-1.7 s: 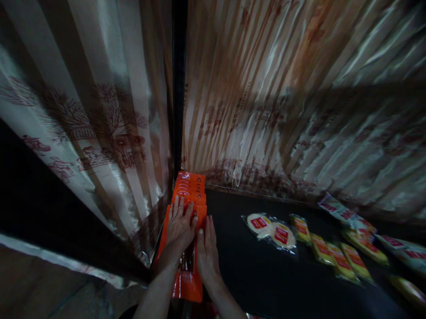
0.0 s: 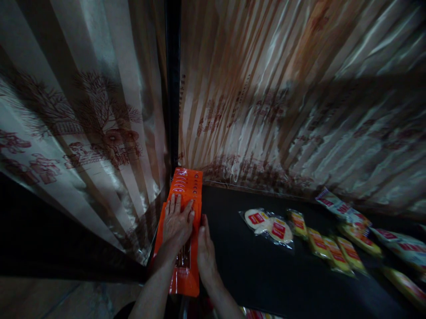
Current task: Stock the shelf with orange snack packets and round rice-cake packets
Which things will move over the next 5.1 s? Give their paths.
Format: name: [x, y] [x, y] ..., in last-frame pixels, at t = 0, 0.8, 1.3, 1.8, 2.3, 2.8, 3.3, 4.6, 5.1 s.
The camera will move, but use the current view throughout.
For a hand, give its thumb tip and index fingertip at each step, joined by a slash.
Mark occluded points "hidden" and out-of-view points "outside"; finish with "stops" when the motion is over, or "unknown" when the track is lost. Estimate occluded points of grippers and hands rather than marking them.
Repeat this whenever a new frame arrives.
left hand: [190, 212]/[192, 200] [193, 213]/[190, 199] [192, 211]/[189, 199] [193, 210]/[189, 198] [221, 234]/[228, 226] outside outside outside/[232, 311] outside
right hand: [204, 226]/[206, 216] [198, 225]/[203, 214] [196, 223]/[199, 212] [203, 230]/[204, 218] [237, 310]/[231, 278] outside outside outside outside

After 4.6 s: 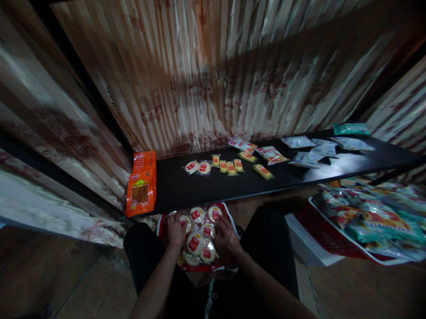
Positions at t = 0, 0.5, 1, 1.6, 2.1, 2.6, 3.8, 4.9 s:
round rice-cake packet: [184, 222] [183, 224] [197, 233] [199, 227] [191, 224] [192, 225] [183, 192] [169, 163]
left hand: [184, 223]/[181, 213] [180, 222]/[177, 222] [190, 231]/[187, 231] [194, 230]/[193, 223] [188, 224]/[191, 220] [187, 224]/[190, 221] [177, 195]/[178, 192] [171, 166]/[168, 163]
right hand: [220, 233]/[215, 220] [218, 235]/[212, 224] [209, 237]/[205, 229] [207, 230]/[204, 227] [198, 239]/[193, 227] [200, 232]/[195, 228] [190, 193]/[188, 191] [176, 167]/[174, 164]

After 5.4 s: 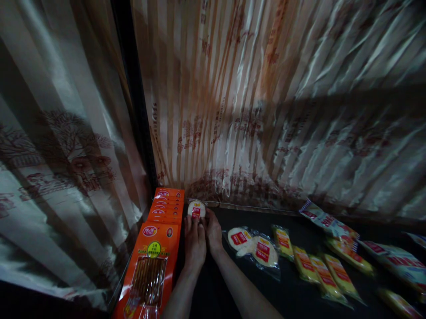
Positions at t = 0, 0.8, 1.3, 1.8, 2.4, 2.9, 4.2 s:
round rice-cake packet: [239, 238] [239, 238] [239, 238] [239, 238] [231, 246] [226, 263] [211, 250]
left hand: [202, 225]/[198, 217] [197, 220]/[196, 214] [197, 220]/[197, 213] [203, 230]/[203, 222] [227, 268]/[222, 243] [229, 282]/[225, 257] [211, 252]/[213, 246]
right hand: [203, 218]/[203, 210] [202, 210]/[201, 206] [201, 212]/[201, 205] [215, 226]/[212, 215] [236, 261]/[232, 241] [241, 276]/[238, 249] [226, 257]/[223, 248]

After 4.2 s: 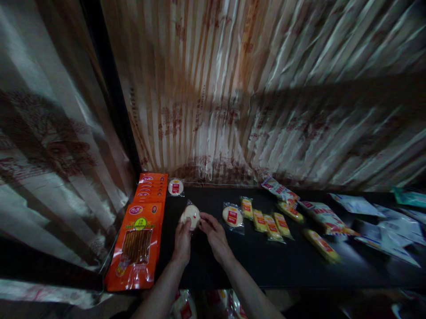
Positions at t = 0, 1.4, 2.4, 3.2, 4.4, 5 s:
round rice-cake packet: [190, 217] [182, 196] [176, 190] [175, 190] [176, 193] [176, 193]
round rice-cake packet: [232, 216] [232, 216] [232, 216] [232, 216] [232, 216] [217, 224]
left hand: [190, 218]/[192, 215] [181, 215]/[181, 199] [179, 211]/[177, 197] [180, 212]/[177, 198] [196, 224]/[198, 213] [217, 246]/[216, 225]
right hand: [201, 219]/[200, 215] [186, 201]/[185, 197] [183, 195]/[182, 189] [181, 196]/[182, 189] [207, 219]/[203, 211] [225, 241]/[218, 232]

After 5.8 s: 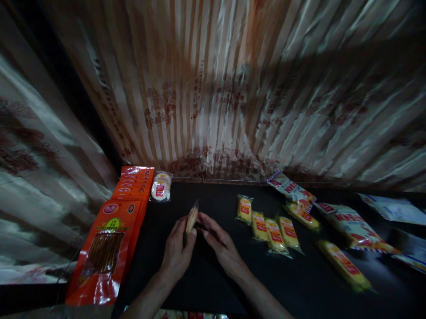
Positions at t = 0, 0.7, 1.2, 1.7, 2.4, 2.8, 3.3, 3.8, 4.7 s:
round rice-cake packet: [192, 218] [183, 217] [189, 216] [197, 222] [191, 215] [169, 204] [161, 195] stops
left hand: [193, 230]/[195, 216] [178, 218]/[183, 216] [186, 227]/[188, 210] [191, 247]/[200, 220] [183, 236]/[193, 215] [166, 223]/[171, 201] [163, 220]/[163, 197] stops
right hand: [205, 231]/[200, 214] [200, 242]/[192, 229] [214, 231]/[201, 218] [209, 231]/[202, 221] [192, 225]/[192, 214] [171, 208]/[171, 201] [166, 200]/[166, 194] [166, 197]/[169, 188] [167, 197]/[169, 189]

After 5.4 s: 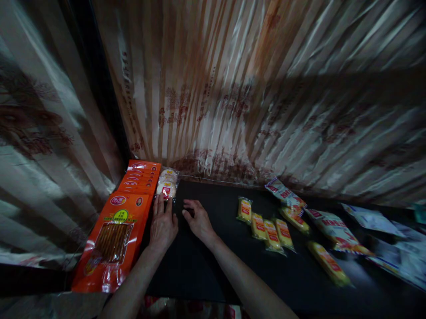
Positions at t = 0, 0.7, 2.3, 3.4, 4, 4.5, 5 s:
round rice-cake packet: hidden hidden [195, 307] [199, 318] outside outside outside
left hand: [172, 213]/[173, 197] [191, 236]/[191, 222] [178, 299]/[178, 290] outside/[198, 299] outside/[202, 307] outside/[211, 317] outside
right hand: [185, 212]/[182, 201] [196, 289]/[190, 260] outside/[207, 294] outside/[196, 303] outside/[195, 309] outside outside/[213, 314]

